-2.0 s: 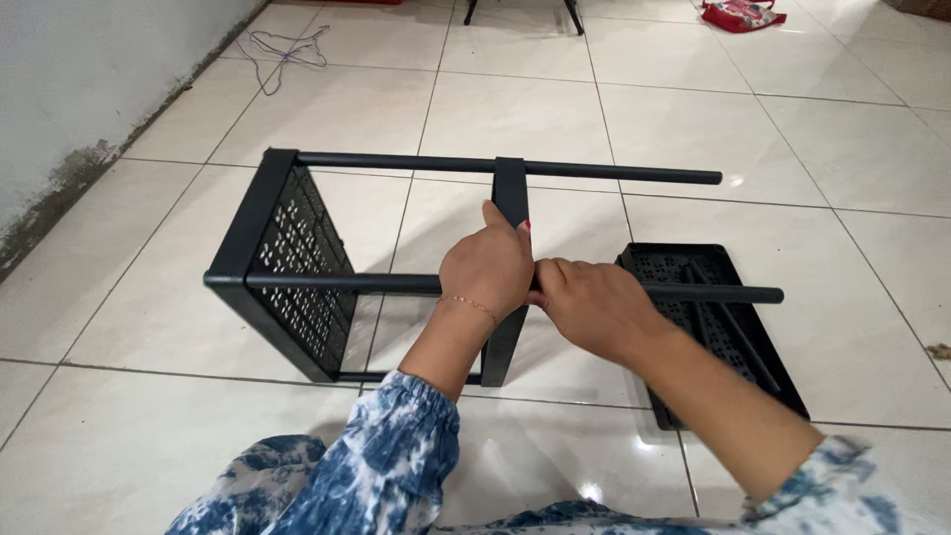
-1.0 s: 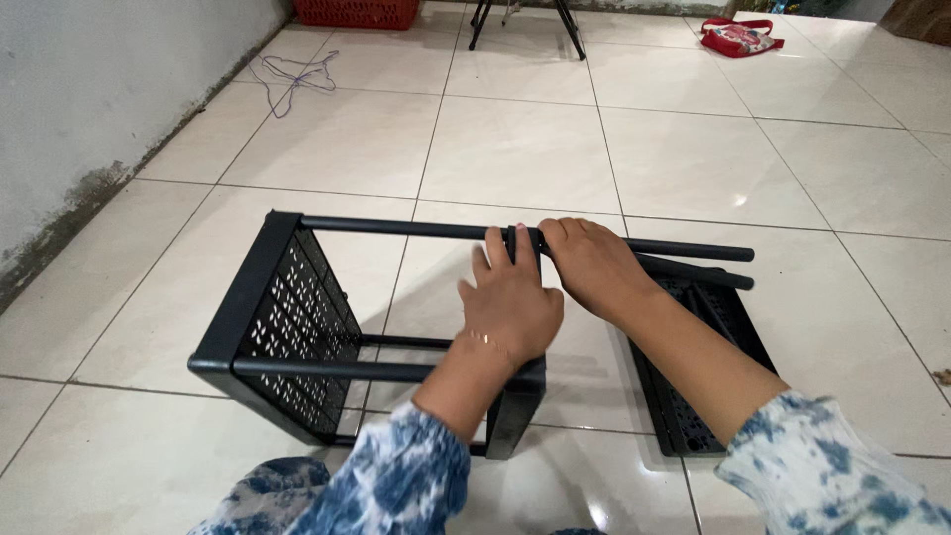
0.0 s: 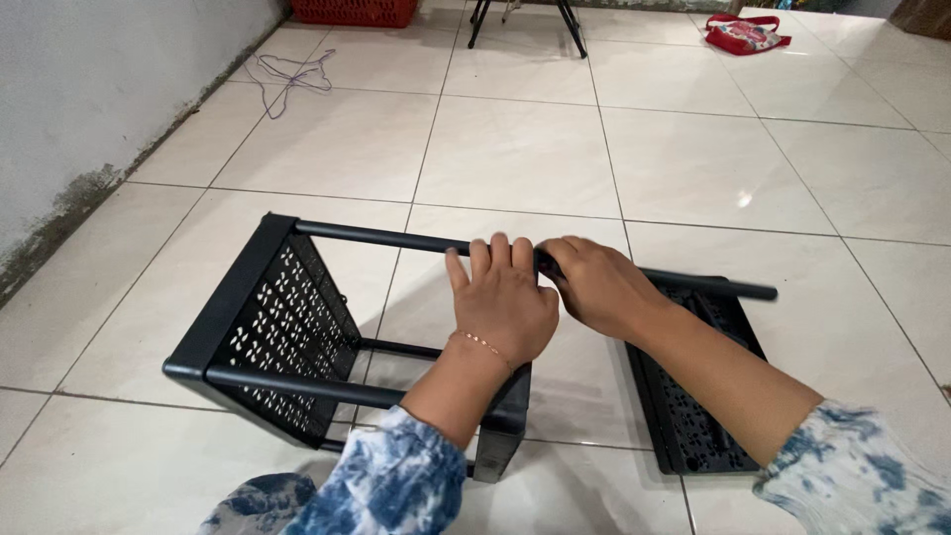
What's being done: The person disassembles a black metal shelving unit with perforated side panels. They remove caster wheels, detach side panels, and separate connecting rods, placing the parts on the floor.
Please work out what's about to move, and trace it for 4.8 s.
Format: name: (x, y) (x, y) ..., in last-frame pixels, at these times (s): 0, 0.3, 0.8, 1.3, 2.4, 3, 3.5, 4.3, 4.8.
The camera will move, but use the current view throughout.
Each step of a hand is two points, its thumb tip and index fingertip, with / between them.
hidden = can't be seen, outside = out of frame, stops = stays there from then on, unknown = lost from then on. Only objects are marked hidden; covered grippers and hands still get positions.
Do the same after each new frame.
black perforated shelf tray with hook mounts: (270, 334) (277, 325) (286, 311) (322, 331) (345, 324) stops
black perforated shelf tray: (508, 379) (508, 378) (532, 369) (569, 355) (581, 358) (588, 358) (598, 357) (600, 336) (601, 332)
black connecting rod: (661, 278) (664, 275) (613, 271) (669, 327) hidden hidden hidden hidden hidden
black connecting rod: (342, 391) (347, 384) (368, 372) (400, 381) (416, 372) (426, 370) (430, 366) (447, 371) (444, 367)
black connecting rod: (398, 239) (402, 234) (419, 222) (438, 230) (455, 227) (462, 227) (465, 224) (477, 226) (483, 223)
black connecting rod: (413, 349) (414, 343) (427, 336) (456, 345) (475, 344) (474, 347) (476, 343) (468, 354) (463, 350)
black connecting rod: (339, 444) (345, 436) (358, 428) (393, 445) (409, 441) (410, 444) (414, 441) (523, 470) (527, 468)
left hand: (541, 292)/(525, 254) (537, 291)/(522, 251) (561, 281)/(535, 236) (588, 269)/(554, 223) (603, 269)/(568, 226) (613, 269)/(575, 223) (617, 266)/(579, 221) (616, 400)/(578, 385) (635, 417)/(570, 400)
right hand: (555, 276)/(544, 251) (550, 271)/(546, 256) (577, 273)/(573, 262) (646, 336)/(628, 306) (698, 332)/(706, 334) (673, 350)/(674, 330) (676, 399)/(648, 378) (591, 333)/(596, 282) (596, 332)/(600, 281)

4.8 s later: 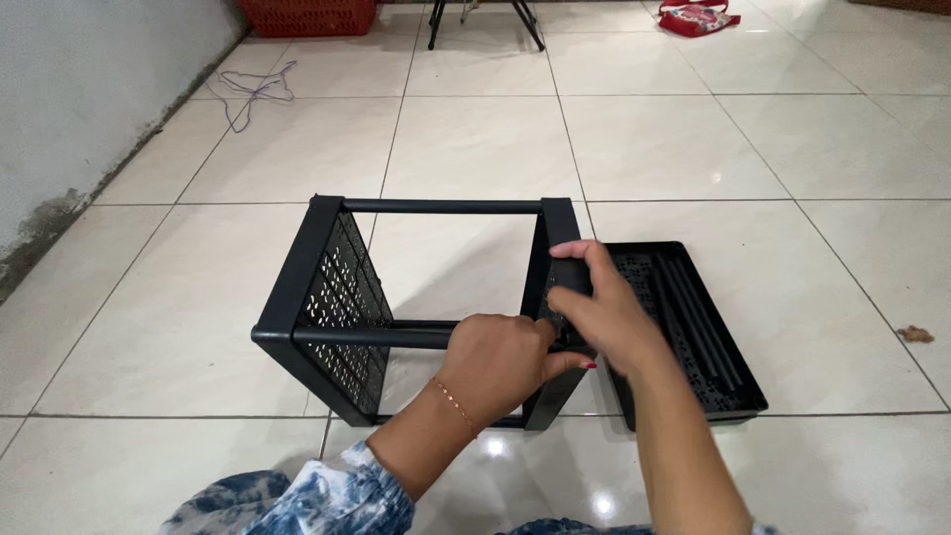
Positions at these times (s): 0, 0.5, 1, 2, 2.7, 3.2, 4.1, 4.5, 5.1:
black perforated shelf tray with hook mounts: (327, 309) (327, 298) (358, 307) (358, 303) (357, 323) (346, 278) (348, 285) (341, 278) (343, 274)
black perforated shelf tray: (559, 297) (561, 307) (561, 300) (539, 298) (548, 323) (560, 298) (557, 260) (556, 264) (564, 283)
black connecting rod: (416, 337) (444, 373) (475, 411) (420, 408) (468, 441) (480, 422) (449, 343) (434, 307) (461, 307)
black connecting rod: (443, 205) (437, 210) (446, 292) (427, 371) (432, 414) (479, 358) (484, 385) (465, 398) (461, 397)
black connecting rod: (434, 322) (421, 304) (464, 208) (456, 202) (457, 218) (442, 182) (440, 298) (427, 288) (430, 309)
black connecting rod: (498, 422) (466, 403) (463, 349) (458, 262) (460, 277) (457, 251) (448, 181) (451, 177) (455, 186)
small black plastic hook: hidden hidden (345, 242) (337, 286) (333, 316) (321, 343) hidden hidden hidden
small black plastic hook: hidden hidden (366, 223) (357, 242) (353, 267) (322, 281) hidden hidden hidden
left hand: (588, 366)/(533, 359) (532, 252)/(518, 196) (565, 297)/(546, 291) (549, 379)/(517, 378) (524, 339)/(518, 339) (565, 218)/(530, 164) (561, 299)/(561, 285) (568, 316)/(543, 293) (537, 242)/(534, 198)
right hand: (553, 296)/(556, 252) (550, 269)/(588, 199) (547, 329)/(595, 271) (538, 394)/(541, 373) (534, 319)/(551, 296) (542, 333)/(585, 290) (575, 267)/(563, 261) (567, 271)/(556, 271) (565, 272)/(589, 236)

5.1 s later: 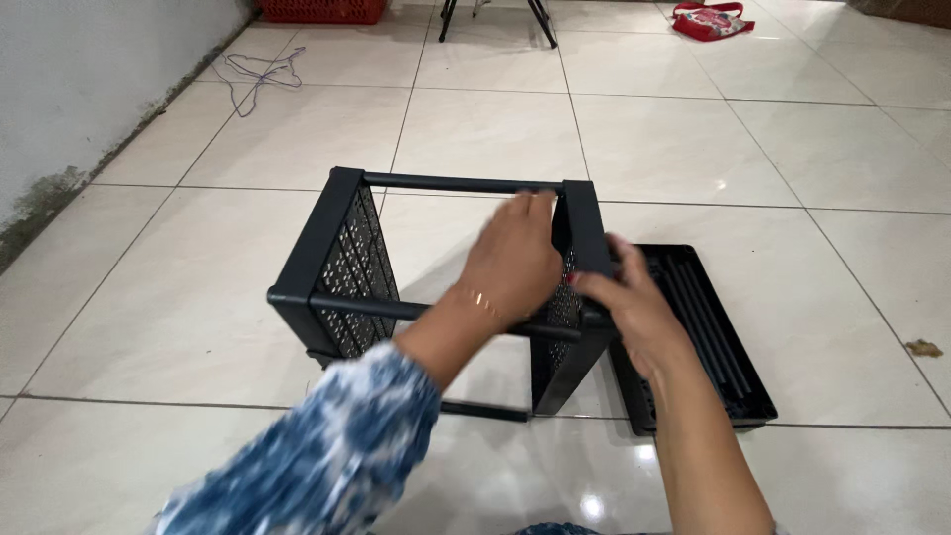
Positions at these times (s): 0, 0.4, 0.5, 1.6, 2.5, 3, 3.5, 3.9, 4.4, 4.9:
black perforated shelf tray with hook mounts: (339, 275) (332, 264) (328, 271) (350, 307) (353, 301) (347, 297) (352, 293) (356, 292) (371, 285) (373, 290)
black perforated shelf tray: (572, 290) (579, 298) (581, 302) (545, 293) (562, 309) (543, 321) stops
black connecting rod: (463, 312) (478, 313) (480, 309) (462, 209) (465, 201) (450, 186) (452, 182) (450, 188) (461, 185) (464, 191)
black connecting rod: (461, 407) (469, 412) (468, 409) (458, 291) (461, 267) (460, 254) (460, 250) (448, 252) (450, 250) (456, 257)
black connecting rod: (431, 314) (470, 356) (458, 370) (449, 447) (414, 413) (410, 409) (419, 406) (436, 412) (442, 404) (430, 411)
black connecting rod: (461, 184) (462, 192) (461, 197) (443, 345) (430, 368) (425, 362) (426, 360) (449, 378) (445, 374) (425, 370)
left hand: (545, 246)/(543, 200) (571, 212)/(550, 200) (574, 213)/(560, 204) (558, 376)/(537, 359) (558, 381)/(514, 391) (550, 360)/(512, 382) (508, 335)/(513, 319) (357, 310)/(316, 285) (366, 307)/(357, 326) (370, 308)/(357, 331)
right hand: (574, 279)/(599, 242) (573, 325)/(613, 254) (571, 343)/(621, 261) (546, 389)/(549, 346) (554, 388)/(582, 375) (596, 393)/(586, 358) (522, 342)/(513, 331) (500, 370)/(500, 368) (387, 386)/(397, 363) (366, 369)/(379, 375)

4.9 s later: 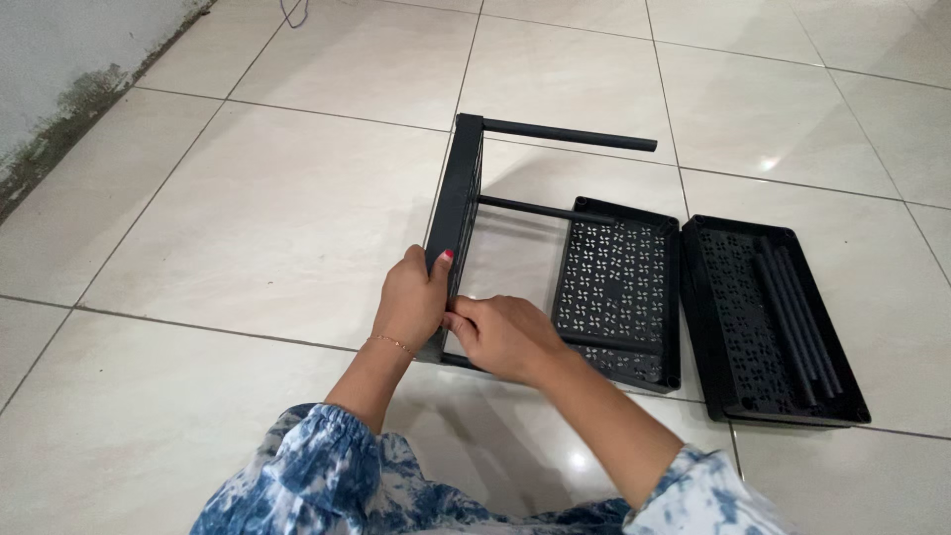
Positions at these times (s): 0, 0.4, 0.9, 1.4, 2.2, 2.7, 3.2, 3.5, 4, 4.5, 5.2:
black perforated shelf tray with hook mounts: (453, 235) (453, 238) (449, 236) (451, 234) (460, 235) (487, 179) (493, 212) (483, 217) (491, 218) (483, 214) (504, 207)
black connecting rod: (569, 135) (574, 138) (562, 128) (563, 126) (571, 127) (616, 117) (659, 267) (642, 237) (647, 271) (648, 246) (646, 277)
black connecting rod: (545, 210) (548, 210) (545, 203) (544, 204) (551, 204) (563, 150) (636, 117) (585, 108) (619, 136) (600, 126) (635, 147)
black connecting rod: (513, 372) (527, 377) (533, 366) (540, 368) (592, 311) (597, 293) (605, 269) stops
black connecting rod: (557, 334) (595, 276) (647, 293) stops
left hand: (445, 254)/(427, 277) (443, 262)/(424, 278) (438, 253)/(437, 265) (447, 253)/(433, 259) (451, 263)/(438, 268) (467, 277)/(460, 271) (455, 207)/(470, 201) (487, 201)/(496, 203) (479, 202)/(494, 208) (479, 203)/(491, 206) (490, 203)/(499, 203)
right hand: (446, 319)/(454, 326) (510, 333)/(528, 335) (512, 373)/(502, 356) (458, 367)/(460, 359) (545, 332)/(541, 332) (464, 218)/(486, 202) (454, 310)/(499, 279) (458, 342)/(512, 295) (513, 270)/(519, 247) (511, 246)/(538, 265) (512, 251)/(529, 262)

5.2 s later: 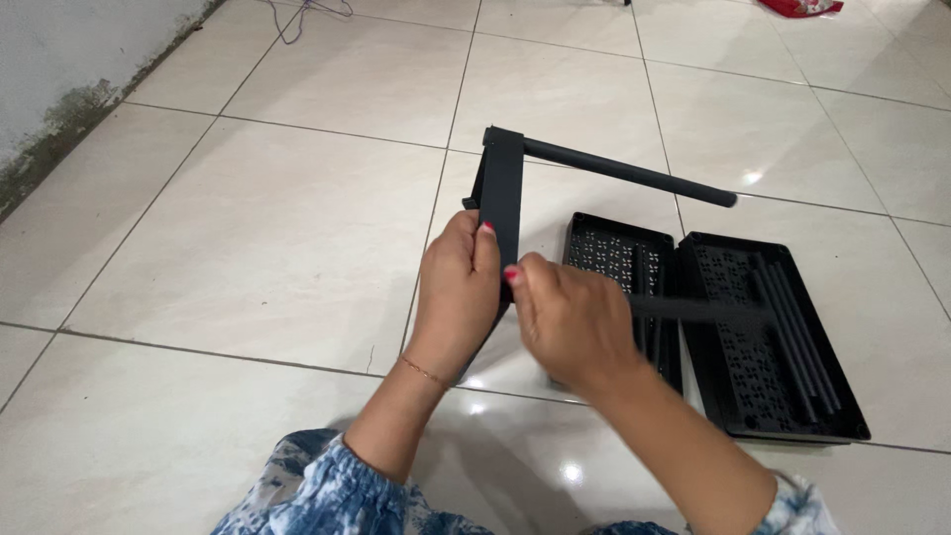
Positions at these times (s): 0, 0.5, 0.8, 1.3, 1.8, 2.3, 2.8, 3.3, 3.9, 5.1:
black perforated shelf tray with hook mounts: (498, 230) (497, 234) (496, 234) (481, 293) (493, 291) (486, 272) (503, 265) (473, 273) (459, 288) (457, 295)
black connecting rod: (646, 306) (615, 277) (582, 272) stops
black connecting rod: (630, 172) (632, 178) (627, 169) (623, 209) (638, 214) (652, 197) (633, 309) stops
small black plastic hook: hidden hidden hidden hidden hidden hidden hidden (545, 294) (523, 311) hidden
small black plastic hook: hidden hidden hidden hidden hidden hidden hidden (538, 257) (526, 278) (525, 287)
left hand: (483, 226)/(492, 225) (481, 226)/(491, 225) (480, 225)/(491, 225) (503, 217)/(495, 211) (509, 211)/(519, 192) (502, 204)/(504, 181) (543, 233)/(537, 193) (508, 354)/(525, 338) (517, 375)/(507, 322) (515, 360)/(506, 314)
right hand: (506, 275)/(524, 285) (580, 319)/(580, 325) (586, 238)/(579, 230) (526, 194)/(517, 178) (541, 184)/(529, 174) (535, 172)/(559, 203) (602, 272)/(598, 278) (535, 294)/(547, 287) (524, 315)/(522, 301) (533, 279)/(529, 271)

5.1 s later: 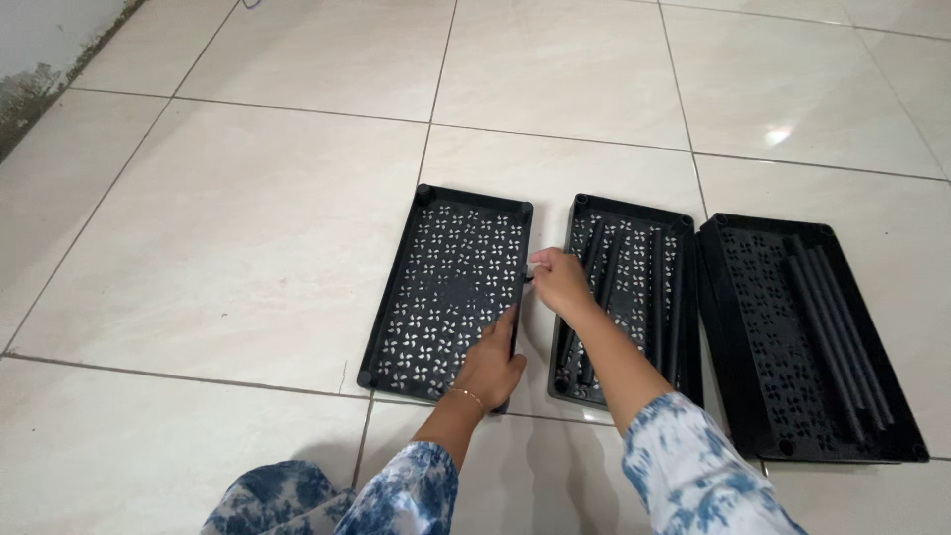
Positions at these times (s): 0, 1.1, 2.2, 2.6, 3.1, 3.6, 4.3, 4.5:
black perforated shelf tray with hook mounts: (450, 294) (450, 294) (477, 234) (512, 278) (470, 271) stops
black perforated shelf tray: (626, 305) (626, 305) (581, 291) (508, 293) (464, 286) stops
stack of black perforated trays: (810, 337) (810, 337) (810, 337) (810, 337) (810, 337) (810, 337) (741, 306) (682, 297)
small black plastic hook: hidden (477, 273) (517, 264) (534, 259) (489, 246) stops
small black plastic hook: (529, 276) (492, 283) (536, 274) (555, 270) (510, 252) stops
left hand: (518, 361)/(508, 309) (523, 354)/(512, 307) (531, 304)/(532, 277) (559, 350)/(562, 321) (523, 348)/(514, 286) (583, 338)/(559, 285) (658, 353)/(621, 304) (579, 349)/(553, 294)
right hand: (537, 267)/(533, 259) (505, 250)/(496, 246) (589, 329)/(613, 288) (582, 300)/(564, 326) (543, 294)/(533, 295) (602, 308)/(606, 295) (757, 330)/(764, 306) (690, 327)/(697, 308)

